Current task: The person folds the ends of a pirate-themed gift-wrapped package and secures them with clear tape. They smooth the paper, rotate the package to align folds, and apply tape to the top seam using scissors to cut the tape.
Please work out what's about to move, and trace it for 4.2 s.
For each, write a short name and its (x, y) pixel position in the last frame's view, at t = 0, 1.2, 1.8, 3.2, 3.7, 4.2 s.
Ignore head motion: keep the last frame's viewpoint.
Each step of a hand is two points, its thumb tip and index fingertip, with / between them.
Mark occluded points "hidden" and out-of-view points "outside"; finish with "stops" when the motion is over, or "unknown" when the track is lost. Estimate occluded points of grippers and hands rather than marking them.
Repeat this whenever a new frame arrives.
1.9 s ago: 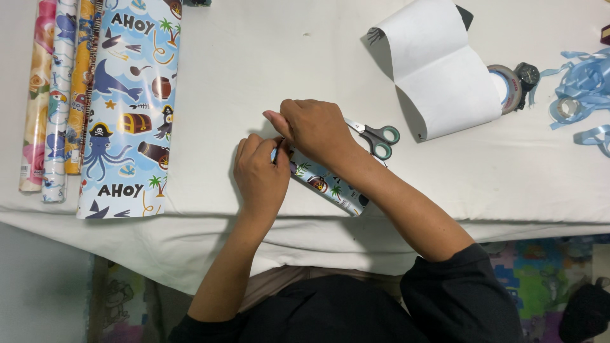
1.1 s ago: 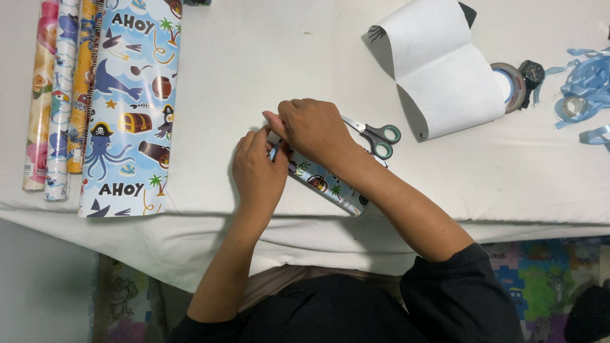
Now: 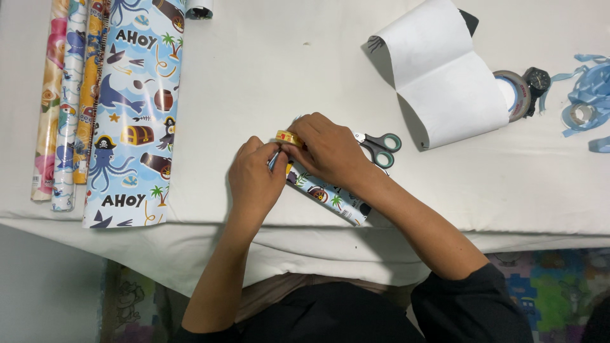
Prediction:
small clear tape roll with yellow core: (289, 139) (296, 143) (295, 145) (293, 148) (297, 148) (300, 144)
left hand: (284, 155)/(279, 153) (285, 152)/(281, 146) (288, 159)/(282, 140) (285, 158)/(283, 137) (285, 158)/(282, 146) (285, 164)/(285, 144)
right hand: (283, 147)/(292, 134) (301, 163)/(287, 127) stops

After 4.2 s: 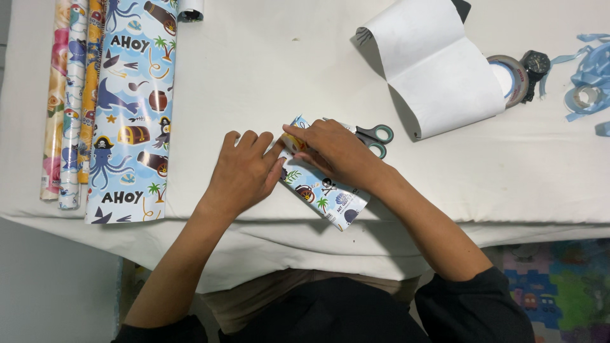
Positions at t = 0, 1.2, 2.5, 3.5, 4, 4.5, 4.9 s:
pirate-themed wrapped package: (315, 176) (276, 184) (268, 188) (270, 188) (272, 186) (243, 163) (245, 161)
small clear tape roll with yellow core: (294, 142) (276, 144) (269, 149) (267, 151) (272, 153) (255, 129) (259, 137)
black and green handled scissors: (367, 136) (367, 136) (367, 136) (367, 136) (362, 134) (357, 136) (334, 134)
left hand: (280, 163)/(280, 143) (247, 147)/(246, 122) (274, 165)/(265, 159) (276, 163)/(256, 133) (280, 164)/(273, 138) (254, 140)/(258, 123) (259, 143)/(255, 126)
right hand: (297, 159)/(284, 127) (295, 171)/(290, 147) (296, 154)/(280, 141) (303, 157)/(278, 145) (366, 148)/(359, 130) (368, 150)/(364, 130) (344, 152)/(343, 139)

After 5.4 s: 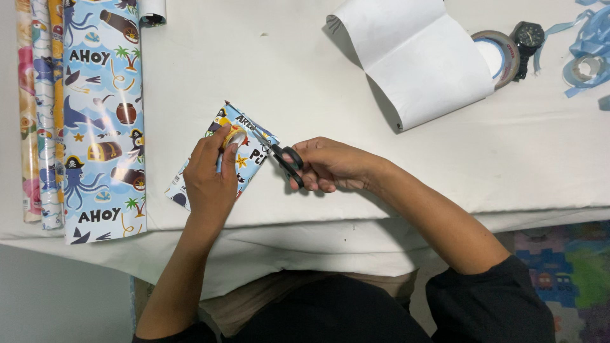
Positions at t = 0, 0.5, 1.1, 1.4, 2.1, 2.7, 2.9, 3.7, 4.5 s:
pirate-themed wrapped package: (223, 162) (223, 163) (223, 163) (224, 163) (224, 163) (223, 163) (224, 160) (240, 170) (265, 169)
small clear tape roll with yellow core: (234, 138) (233, 140) (234, 140) (235, 142) (201, 133) (182, 137) (190, 139) (198, 157) (221, 172)
black and green handled scissors: (274, 152) (271, 154) (268, 153) (269, 154) (321, 99) stops
left hand: (233, 145)/(227, 128) (233, 145)/(228, 129) (234, 146)/(228, 131) (233, 145)/(228, 132) (197, 135)/(187, 122) (181, 139)/(170, 126) (189, 140)/(179, 126) (210, 167)/(188, 144) (234, 179)/(212, 157)
right hand: (286, 153)/(298, 164) (285, 151)/(290, 167) (283, 155)/(286, 166) (283, 162)/(286, 168) (269, 144)/(269, 115) (264, 157)/(259, 124) (265, 156)/(257, 125) (282, 160)/(252, 128) (283, 148)/(257, 119)

